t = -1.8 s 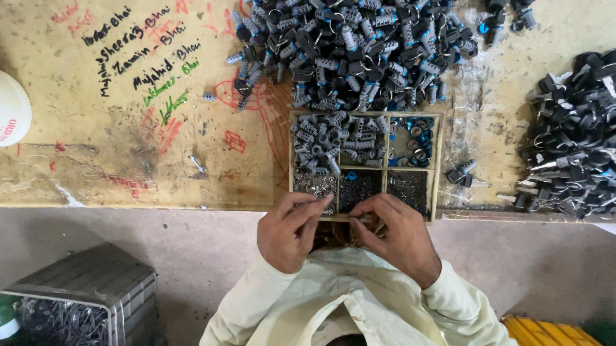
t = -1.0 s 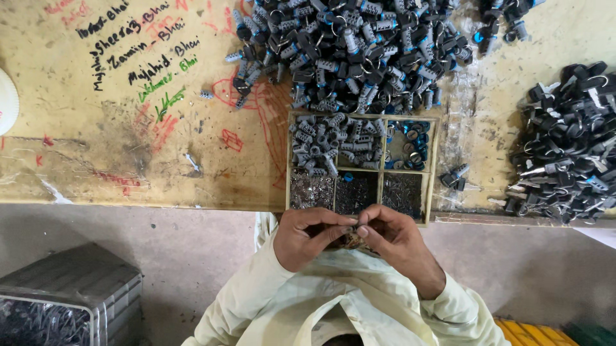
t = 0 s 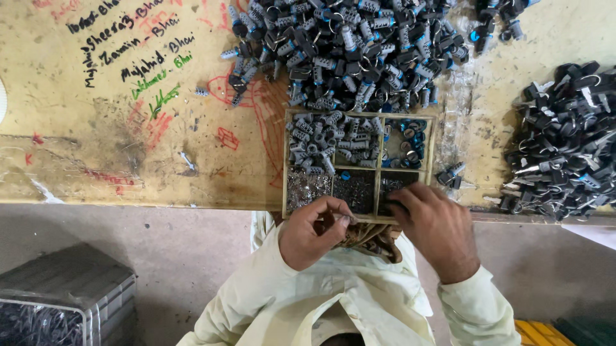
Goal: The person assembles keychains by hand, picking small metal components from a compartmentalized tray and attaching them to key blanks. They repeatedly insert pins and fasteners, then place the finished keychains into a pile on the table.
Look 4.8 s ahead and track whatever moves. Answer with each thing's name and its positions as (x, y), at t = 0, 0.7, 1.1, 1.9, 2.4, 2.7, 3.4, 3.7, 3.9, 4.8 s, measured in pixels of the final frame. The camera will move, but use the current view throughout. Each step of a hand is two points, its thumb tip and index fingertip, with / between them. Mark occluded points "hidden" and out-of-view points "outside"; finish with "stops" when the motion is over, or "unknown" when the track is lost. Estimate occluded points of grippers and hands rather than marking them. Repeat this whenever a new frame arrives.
tiny metal lock shutter: (345, 218) (393, 212) (385, 210) (380, 213) (347, 231) (339, 220) (355, 225) (351, 228) (351, 229) hidden
left hand: (345, 226)/(348, 220) (391, 229)/(386, 211) (376, 209)/(385, 211) (371, 215)/(384, 216) (338, 242)/(339, 231) (335, 225)/(335, 216) (349, 231)/(346, 223) (347, 235)/(341, 224) (344, 235)/(340, 225) (356, 236)/(359, 214)
right hand: (395, 206)/(398, 198) (407, 215)/(411, 205) (389, 216)/(400, 214) (386, 218)/(396, 215) (359, 247)/(357, 232) (354, 166)/(363, 156) (366, 244)/(377, 224) (369, 237)/(365, 222) (370, 235)/(363, 218) (365, 227)/(371, 208)

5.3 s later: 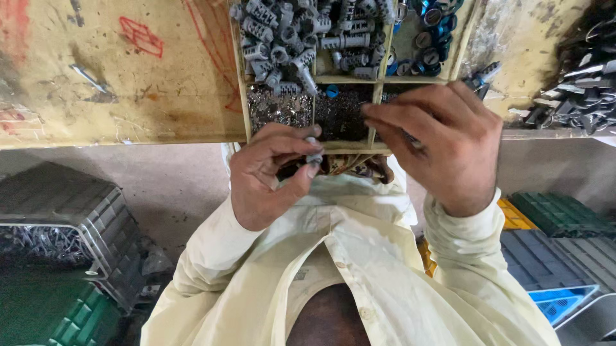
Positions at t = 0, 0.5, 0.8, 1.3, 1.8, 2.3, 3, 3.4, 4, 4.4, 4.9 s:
black keys on a ring with lock barrel: (481, 80) (481, 80) (481, 80) (481, 80) (481, 80) (485, 117) (342, 146) hidden hidden hidden hidden
grey lock barrel: (314, 154) (319, 144) (325, 145) (348, 151) (359, 212) (364, 177) (335, 169) hidden hidden hidden hidden
blue lock cap: (331, 91) (348, 108) (359, 118) (369, 151) (370, 214) (377, 179) (338, 166) hidden hidden hidden hidden
left hand: (307, 172)/(311, 152) (314, 159)/(317, 134) (320, 160)/(324, 131) (336, 163)/(345, 134) (355, 231)/(368, 206) (361, 190)/(377, 167) (331, 180)/(333, 159) (305, 178)/(302, 149) (285, 141)/(280, 130) (286, 145)/(284, 126) (296, 144)/(289, 130)
right hand: (365, 124)/(370, 114) (340, 104)/(346, 90) (363, 128)/(370, 109) (376, 158)/(384, 145) (378, 214)/(379, 196) (474, 136)/(509, 109) (350, 177)/(358, 155) (376, 102)/(399, 58) (342, 151)/(349, 134) (345, 145)/(341, 133) (337, 156)/(340, 144)

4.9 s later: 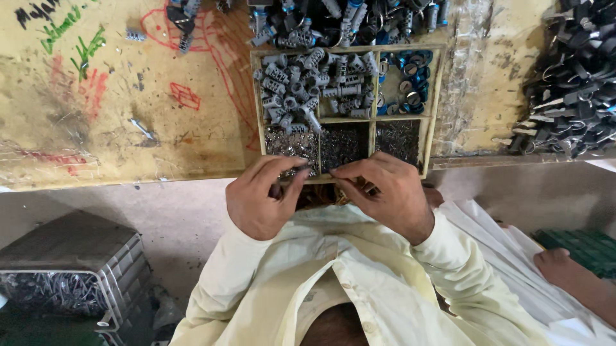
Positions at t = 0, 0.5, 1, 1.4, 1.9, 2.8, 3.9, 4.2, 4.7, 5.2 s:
tiny metal lock shutter: hidden (299, 165) (347, 179) (348, 183) (348, 191) (368, 191) (362, 173) (362, 176) (378, 177) (372, 174)
left hand: (303, 173)/(298, 162) (293, 172)/(292, 160) (339, 186)/(344, 175) (338, 187)/(343, 175) (341, 194)/(344, 181) (361, 202)/(364, 189) (355, 177)/(363, 173) (356, 181)/(362, 177) (367, 180)/(376, 174) (361, 176)/(373, 175)
right hand: (339, 182)/(340, 172) (337, 183)/(344, 173) (365, 182)/(361, 179) (357, 182)/(358, 181) (355, 194)/(370, 184) (400, 156)/(410, 153) (384, 156)/(383, 151) (397, 153)/(401, 150) (384, 179)/(395, 178) (378, 177)/(389, 175)

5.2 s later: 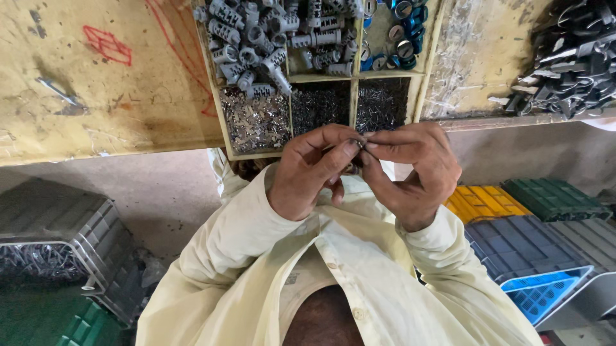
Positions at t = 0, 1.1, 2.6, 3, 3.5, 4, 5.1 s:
grey lock barrel: hidden outside (319, 180) (330, 164) (327, 159) (326, 185) (353, 169)
blue lock cap: hidden hidden hidden hidden (336, 145) (335, 187) (362, 172)
tiny metal lock shutter: (359, 143) (281, 149) hidden hidden hidden hidden hidden
left hand: (346, 147)/(360, 144) (278, 159)/(278, 147) (311, 187)/(323, 167) (326, 183)/(331, 156) (321, 170)/(330, 142) (333, 205)/(338, 177) (352, 181)/(362, 159)
right hand: (366, 147)/(379, 147) (345, 7)/outside (325, 190)/(334, 185) (392, 54)/(396, 47) (350, 155)/(351, 140) (350, 189)/(352, 163) outside

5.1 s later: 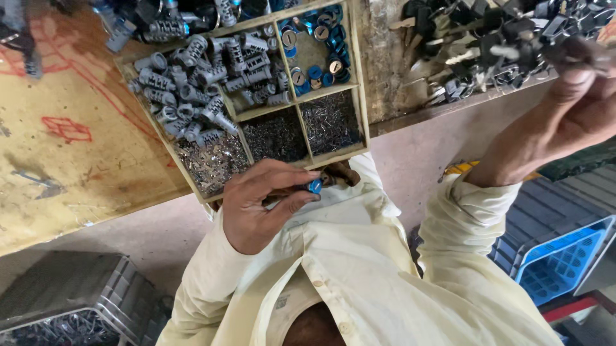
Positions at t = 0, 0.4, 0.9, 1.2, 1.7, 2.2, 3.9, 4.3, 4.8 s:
grey lock barrel: (305, 186) (350, 159) (356, 112) (358, 110) (345, 116) (349, 109) outside (505, 51) (438, 94)
blue lock cap: (315, 186) (362, 160) (369, 112) (372, 110) (359, 116) hidden outside outside (450, 89)
black-headed keys on a ring: (573, 53) (540, 55) (390, 113) (383, 111) (378, 119) (366, 110) hidden outside (467, 77)
bunch of black-headed keys: (472, 60) (478, 49) (486, 37) (486, 37) (486, 37) (486, 37) hidden hidden (471, 2)
left hand: (309, 196)/(310, 176) (362, 174)/(368, 151) (379, 124)/(384, 105) (388, 128)/(388, 105) (370, 131)/(366, 115) (370, 125)/(359, 111) outside outside (495, 97)/(493, 79)
right hand: (583, 68)/(582, 52) (564, 69)/(560, 48) (403, 119)/(417, 104) (402, 117)/(413, 103) (392, 133)/(401, 117) (387, 131)/(400, 95) outside (400, 56)/(423, 36) (481, 70)/(502, 48)

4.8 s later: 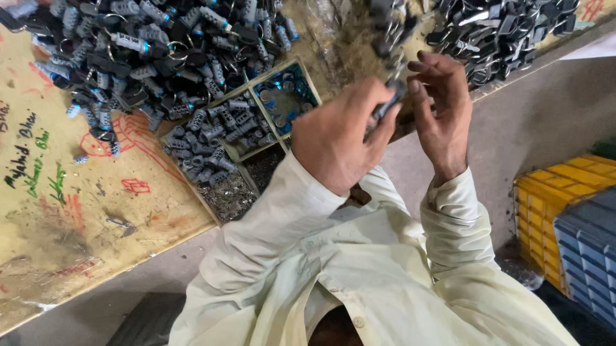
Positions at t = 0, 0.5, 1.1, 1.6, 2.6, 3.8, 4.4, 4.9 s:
grey lock barrel: (379, 112) (376, 127) (373, 142) stops
blue lock cap: (384, 107) (377, 121) (371, 135) stops
black-headed keys on a ring: (394, 94) (379, 106) (366, 117) stops
bunch of black-headed keys: (392, 34) (366, 65) stops
tiny metal lock shutter: hidden hidden hidden (244, 214) (275, 192) (266, 198) (289, 193) (297, 179)
left hand: (397, 109)/(383, 97) (298, 199)/(287, 191) (236, 216)/(224, 212) (239, 224)/(229, 218) (265, 202)/(267, 188) (266, 206)/(264, 198) (286, 203)/(287, 195) (291, 185)/(301, 181)
right hand: (413, 84)/(424, 62) (335, 136)/(335, 125) (270, 194)/(262, 184) (265, 195)/(258, 184) (287, 191)/(285, 188) (295, 167)/(298, 162) (314, 159)/(312, 153) (301, 180)/(303, 174)

